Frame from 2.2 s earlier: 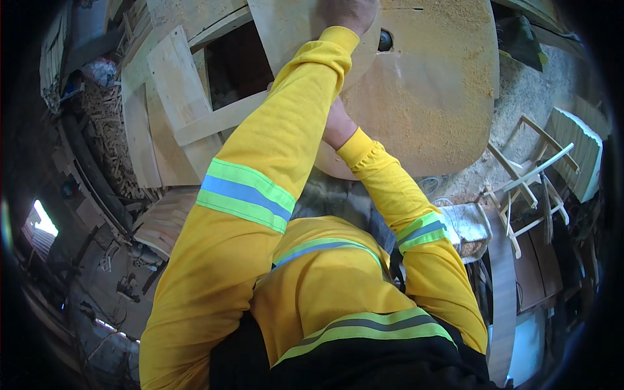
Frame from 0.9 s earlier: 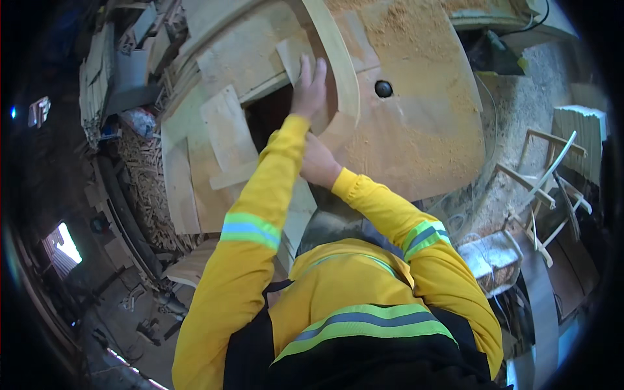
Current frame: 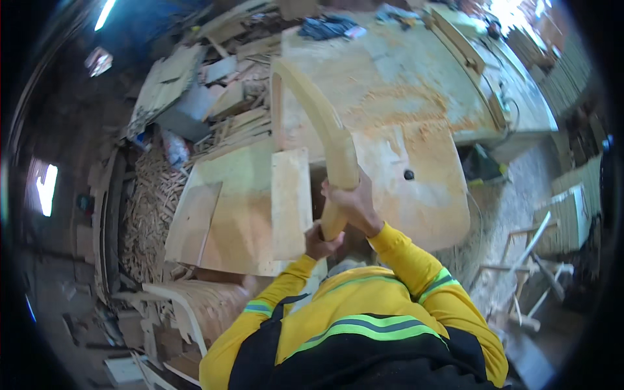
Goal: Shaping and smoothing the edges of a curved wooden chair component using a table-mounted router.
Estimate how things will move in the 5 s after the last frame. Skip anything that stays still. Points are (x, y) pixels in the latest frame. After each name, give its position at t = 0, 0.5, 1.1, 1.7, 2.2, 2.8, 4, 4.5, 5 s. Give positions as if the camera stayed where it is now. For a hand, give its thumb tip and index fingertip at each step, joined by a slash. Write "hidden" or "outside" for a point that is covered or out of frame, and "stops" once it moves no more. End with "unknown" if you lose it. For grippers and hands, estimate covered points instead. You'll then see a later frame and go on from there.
U-shaped wooden chair frame: (314, 105) (299, 145) (315, 193) (327, 182) (323, 188) (320, 191) (326, 197) stops
left hand: (343, 235)/(333, 225) (219, 202)/(157, 209) (265, 289)/(258, 288) (267, 254)/(253, 251) (262, 254)/(246, 253) (262, 254)/(248, 253) (266, 254)/(256, 255) stops
right hand: (331, 188)/(335, 175) (465, 292)/(471, 230) (403, 246)/(411, 218) (402, 235)/(411, 210) (403, 241)/(411, 214) (405, 243)/(413, 216) (410, 244)/(419, 220) stops

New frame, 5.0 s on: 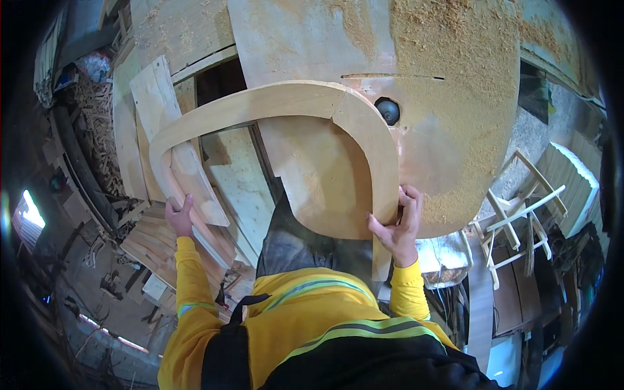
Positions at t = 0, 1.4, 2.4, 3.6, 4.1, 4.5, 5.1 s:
U-shaped wooden chair frame: (234, 108) (235, 107) (237, 111) (238, 104) (237, 90) (228, 80) (216, 65)
left hand: (188, 197)/(180, 203) (189, 196)/(181, 196) (187, 197)/(180, 198) (191, 193)/(182, 192) (190, 188)/(179, 185) (189, 184)/(176, 182) (184, 177)/(169, 176)
right hand: (370, 216)/(396, 192) (373, 215)/(398, 190) (372, 218)/(395, 194) (371, 214)/(387, 201) (370, 203)/(381, 191) (367, 191)/(376, 177) (364, 176)/(371, 154)

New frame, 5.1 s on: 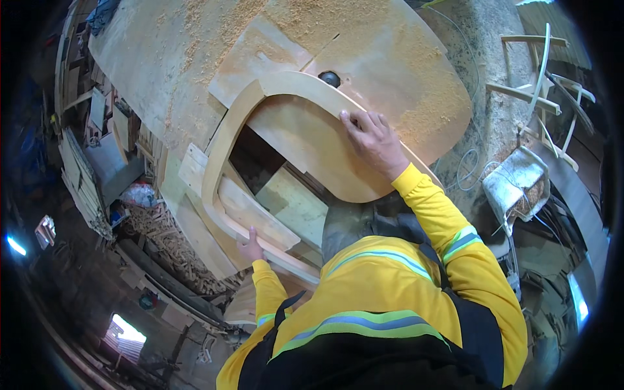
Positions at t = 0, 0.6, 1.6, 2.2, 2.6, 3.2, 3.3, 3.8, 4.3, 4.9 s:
U-shaped wooden chair frame: (226, 132) (215, 136) (212, 137) (207, 126) (206, 125) (200, 117) (199, 116) (197, 111) (188, 130) (190, 121)
left hand: (252, 228)/(241, 235) (247, 222)/(235, 231) (247, 217)/(233, 224) (239, 217)/(225, 228) (236, 217)/(225, 228) (229, 213)/(216, 222) (227, 213)/(215, 222) (222, 209)/(209, 218) (226, 206)/(212, 215) (228, 166)/(217, 167)
right hand: (356, 133)/(344, 114) (343, 127)/(331, 107) (339, 111)/(323, 95) (330, 114)/(319, 97) (327, 116)/(314, 96) (318, 114)/(307, 94) (316, 113)/(305, 94) (310, 108)/(299, 90) (317, 98)/(300, 83) (320, 97)/(304, 81)

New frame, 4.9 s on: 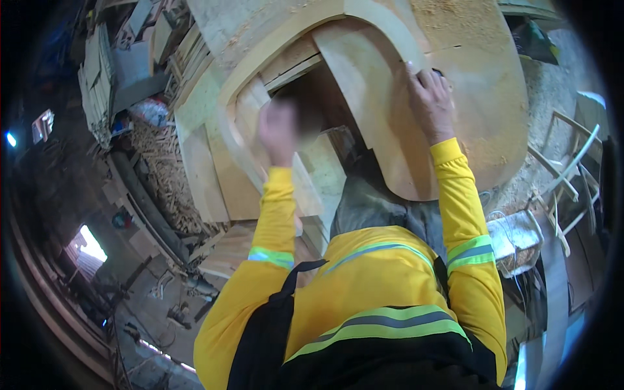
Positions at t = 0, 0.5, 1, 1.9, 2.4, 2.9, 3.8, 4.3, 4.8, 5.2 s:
U-shaped wooden chair frame: (271, 46) (273, 43) (280, 40) (267, 41) (256, 44) (269, 34) (267, 28) (268, 28) (269, 32) (257, 28)
left hand: (288, 109)/(273, 106) (410, 50)/(402, 56) (400, 48)/(391, 54) (390, 40)/(382, 50) (398, 41)/(386, 47) (392, 34)/(381, 46) (386, 27)/(376, 37) (384, 27)/(373, 37) (312, 57)/(301, 52) (260, 143)/(233, 142)
right hand: (415, 86)/(409, 64) (410, 84)/(407, 65) (440, 171)/(439, 148) (435, 166)/(433, 143) (445, 161)/(438, 139) (438, 159)/(434, 136) (433, 152)/(430, 130) (428, 148)/(425, 125) (422, 139)/(423, 117) (422, 134)/(421, 112)

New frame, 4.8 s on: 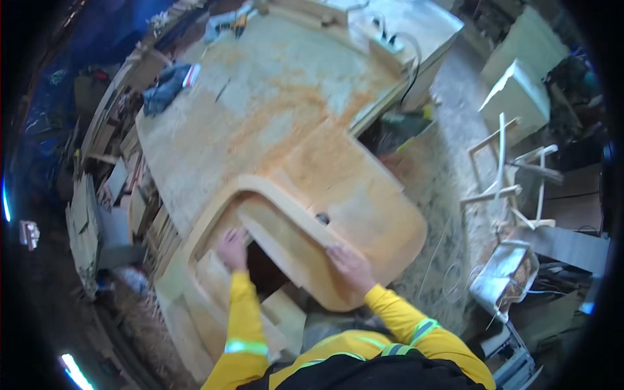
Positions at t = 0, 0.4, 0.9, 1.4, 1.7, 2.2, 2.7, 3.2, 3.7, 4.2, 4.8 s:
U-shaped wooden chair frame: (205, 222) (199, 217) (199, 218) (198, 218) (200, 223) (196, 210) (193, 207) (193, 202) (191, 199) (188, 196) (186, 196)
left hand: (240, 234)/(233, 231) (226, 307)/(204, 308) (225, 305)/(205, 308) (224, 304)/(205, 307) (225, 306)/(205, 309) (217, 304)/(199, 309) (211, 304)/(192, 310) (207, 302)/(191, 308) (204, 298)/(189, 305) (201, 296)/(185, 303) (200, 294)/(185, 298)
right hand: (336, 263)/(328, 248) (334, 260)/(324, 245) (336, 259)/(324, 243) (336, 255)/(325, 240) (335, 260)/(324, 244) (333, 253)/(319, 236) (323, 253)/(312, 236) (315, 251)/(307, 234) (311, 248)/(302, 229) (306, 244)/(297, 226) (306, 241)/(296, 224)

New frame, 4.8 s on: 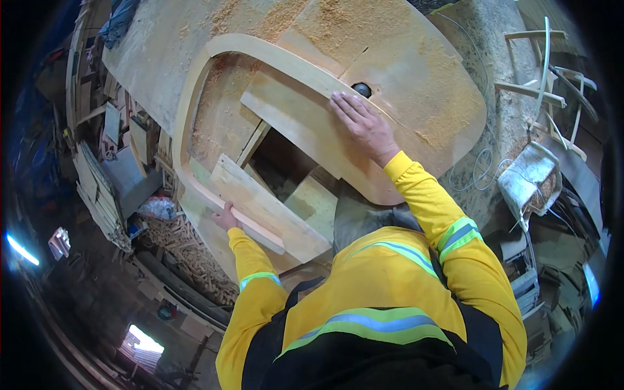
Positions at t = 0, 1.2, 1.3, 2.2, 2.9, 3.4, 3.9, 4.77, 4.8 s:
U-shaped wooden chair frame: (187, 99) (183, 100) (179, 99) (183, 107) (188, 89) (187, 83) (180, 87) (182, 78) (182, 78)
left hand: (229, 202)/(215, 210) (185, 170)/(166, 181) (181, 178)/(174, 184) (187, 144)/(170, 146) (173, 125)/(179, 118) (169, 126)/(175, 118) (167, 125)/(173, 118) stops
right hand: (348, 122)/(333, 101) (345, 123)/(330, 102) (342, 124)/(328, 102) (364, 120)/(338, 100) (348, 122)/(335, 101) (342, 122)/(329, 100) unknown

